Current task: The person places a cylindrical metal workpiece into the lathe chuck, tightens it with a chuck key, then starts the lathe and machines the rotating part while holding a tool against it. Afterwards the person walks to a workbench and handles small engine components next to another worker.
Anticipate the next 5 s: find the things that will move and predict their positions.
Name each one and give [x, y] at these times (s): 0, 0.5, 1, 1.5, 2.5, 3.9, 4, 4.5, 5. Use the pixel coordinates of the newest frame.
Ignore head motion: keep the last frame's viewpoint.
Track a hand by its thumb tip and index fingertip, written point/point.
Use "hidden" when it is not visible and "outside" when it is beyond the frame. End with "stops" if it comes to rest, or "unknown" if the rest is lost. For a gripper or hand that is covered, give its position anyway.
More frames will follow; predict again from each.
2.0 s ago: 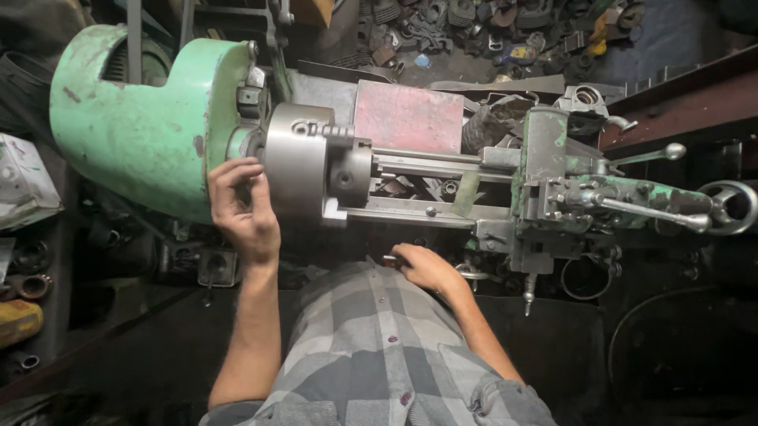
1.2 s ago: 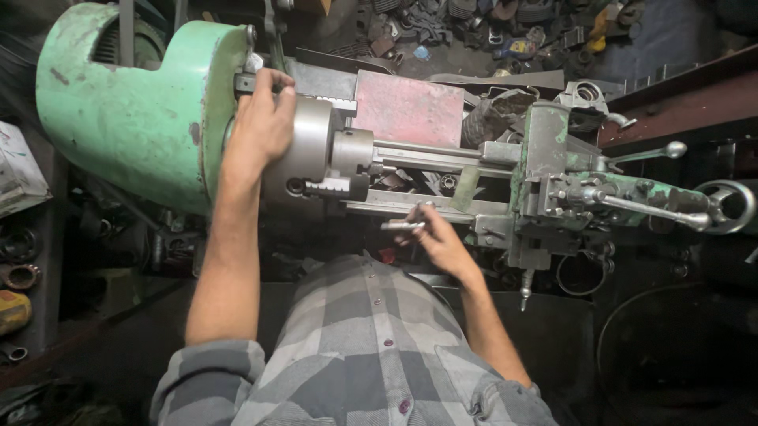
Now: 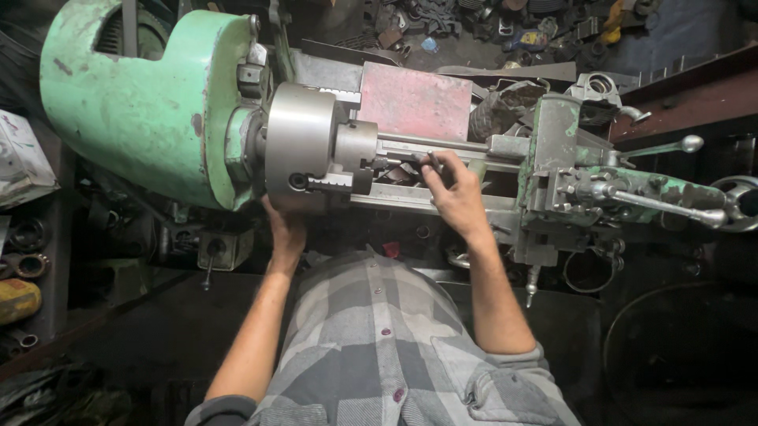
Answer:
T-handle chuck key: [426, 161] [435, 138] [437, 149] [413, 168] [434, 178] [422, 158] [441, 147] [441, 151] [443, 163]
left hand: [292, 200]/[282, 184] [285, 224]/[277, 208] [252, 260]/[207, 240] [254, 253]/[216, 238] [266, 228]/[266, 223] [262, 243]/[258, 234] [248, 262]/[210, 242] [250, 246]/[213, 232] [289, 206]/[267, 196]
right hand: [427, 169]/[426, 162] [433, 149]/[431, 141] [432, 166]/[432, 159] [418, 174]/[419, 162] [431, 186]/[432, 176] [419, 170]/[421, 154] [433, 158]/[437, 143] [435, 161]/[437, 149] [438, 172]/[440, 159]

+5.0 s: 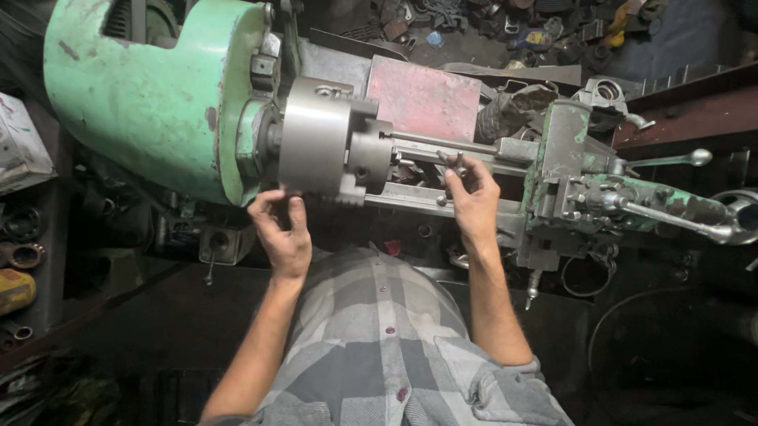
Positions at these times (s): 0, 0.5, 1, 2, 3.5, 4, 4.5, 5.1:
T-handle chuck key: [454, 163] [447, 173] [439, 175] [445, 142] [430, 179] [425, 185] [423, 171] [429, 157]
left hand: [299, 201]/[277, 190] [307, 117]/[293, 92] [308, 207]/[307, 198] [306, 191]/[299, 189] [281, 216]/[276, 213] [271, 199]/[264, 198] [291, 209]/[278, 192] [302, 214]/[286, 195]
right hand: [448, 172]/[451, 159] [441, 184]/[445, 170] [434, 187]/[437, 174] [438, 154]/[440, 141] [427, 189]/[429, 174] [420, 195]/[422, 180] [421, 184]/[425, 168] [427, 168]/[431, 152]

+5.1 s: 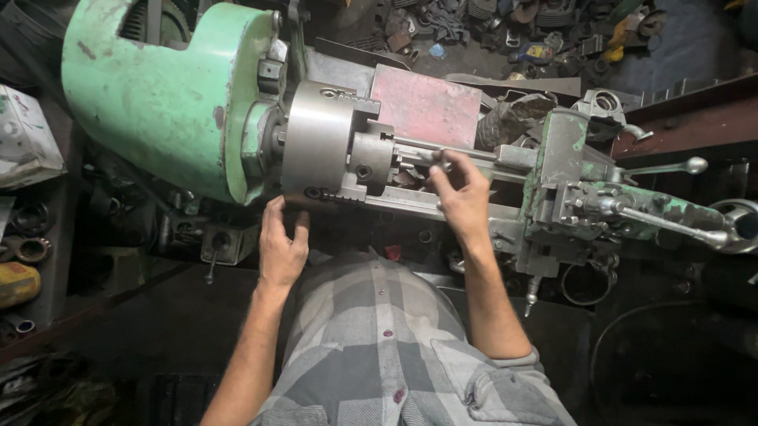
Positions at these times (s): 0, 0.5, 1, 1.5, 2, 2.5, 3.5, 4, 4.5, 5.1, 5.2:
steel lathe chuck: [319, 146] [319, 146] [319, 146] [319, 146] [316, 150] [318, 147] [316, 145] [318, 148] [320, 169] stops
T-handle chuck key: [434, 160] [424, 161] [425, 162] [442, 169] [421, 190] [420, 155] [358, 197] [361, 211] [363, 212] [358, 277] [355, 269]
left hand: [304, 214]/[289, 195] [245, 254]/[203, 228] [251, 237]/[194, 229] [281, 230]/[276, 222] [292, 168]/[288, 142] [302, 104]/[297, 77] [336, 197]/[351, 186] [339, 210]/[347, 204] [353, 241]/[343, 218] [369, 263]/[373, 256] [361, 258]/[366, 252]
right hand: [431, 171]/[435, 155] [422, 173]/[429, 157] [423, 173]/[429, 156] [438, 177]/[443, 161] [422, 207]/[424, 190] [426, 166]/[426, 149] [353, 221]/[370, 174] [568, 152]/[650, 124] [390, 241]/[387, 235] [416, 290]/[424, 284] [419, 288]/[426, 284]

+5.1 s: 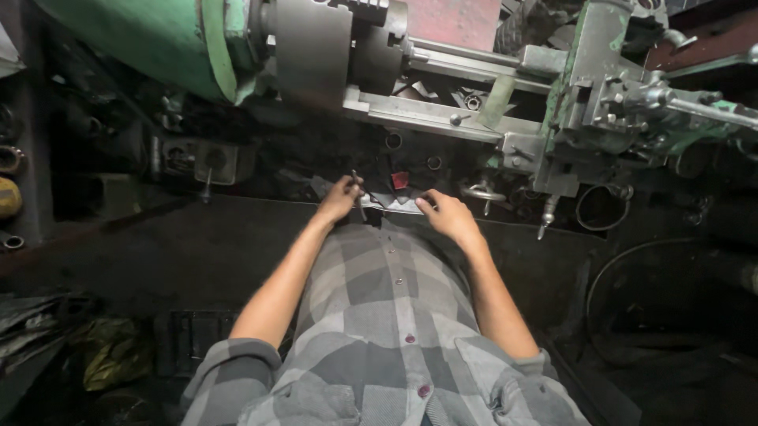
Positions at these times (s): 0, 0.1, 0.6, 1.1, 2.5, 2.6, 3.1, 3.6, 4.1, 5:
T-handle chuck key: [358, 193] [355, 184] [343, 182] [343, 182] hidden hidden hidden hidden hidden hidden
left hand: [369, 174]/[373, 169] [361, 169]/[366, 164] [301, 174]/[304, 164] [257, 156]/[203, 140] [240, 180]/[172, 144] [239, 181]/[170, 147] [242, 181]/[187, 153] [242, 180]/[176, 148] [237, 183]/[169, 148] [240, 178]/[180, 149]
right hand: [416, 201]/[423, 198] [419, 200]/[425, 198] [400, 200]/[404, 193] [349, 185]/[350, 162] [297, 182]/[289, 167] [297, 184]/[296, 171] [324, 213]/[326, 214] [308, 199]/[307, 184] [283, 212]/[273, 193] [324, 151]/[330, 144]

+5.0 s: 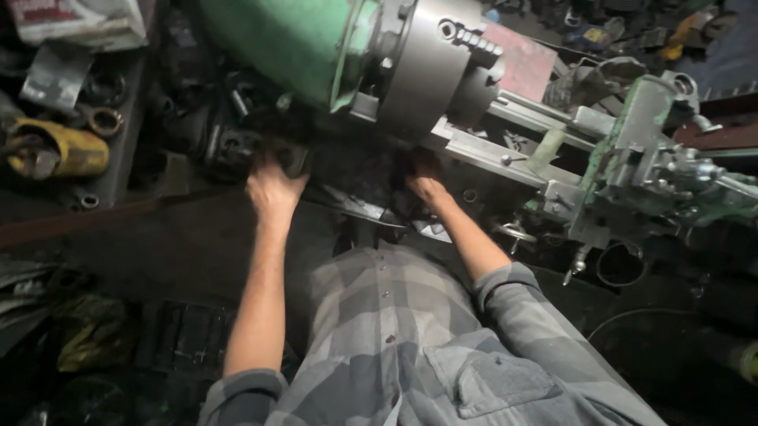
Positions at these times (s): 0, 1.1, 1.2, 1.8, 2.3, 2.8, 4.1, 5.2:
left hand: [313, 163]/[267, 125] [312, 159]/[277, 130] [311, 159]/[281, 132] [312, 158]/[271, 128] [313, 159]/[274, 127] [318, 150]/[273, 117] [320, 148]/[271, 113] [318, 151]/[280, 117]
right hand: [392, 153]/[398, 147] [427, 118]/[434, 109] [423, 124]/[431, 115] [454, 130]/[463, 121] [478, 126]/[484, 118] [479, 165]/[484, 162] [471, 134]/[486, 131] [477, 213]/[477, 204]

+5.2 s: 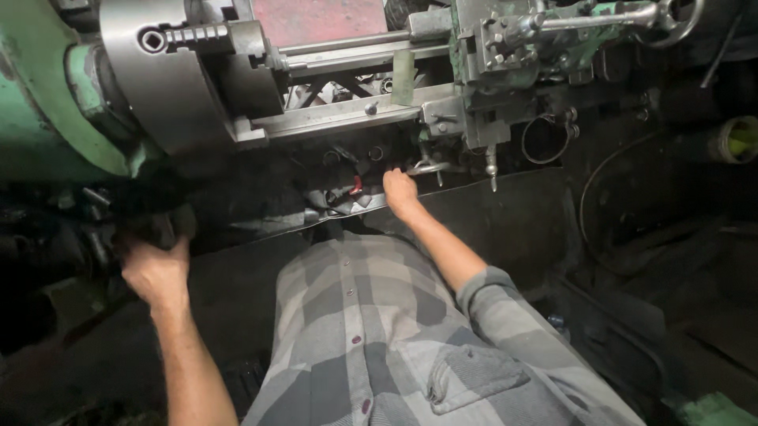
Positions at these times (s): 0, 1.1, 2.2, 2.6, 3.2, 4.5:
gray strip of emery cloth: hidden [365, 203] [335, 179] [337, 195] [329, 193] [332, 63]
left hand: [187, 220]/[120, 215] [181, 215]/[99, 212] [257, 220]/[256, 203] [328, 197]/[331, 188] [325, 199]/[327, 194] [173, 198]/[124, 195]
right hand: [388, 180]/[384, 171] [353, 206]/[365, 199] [360, 170]/[355, 161] [342, 200]/[338, 177] [333, 189]/[329, 174] [321, 46]/[321, 39]

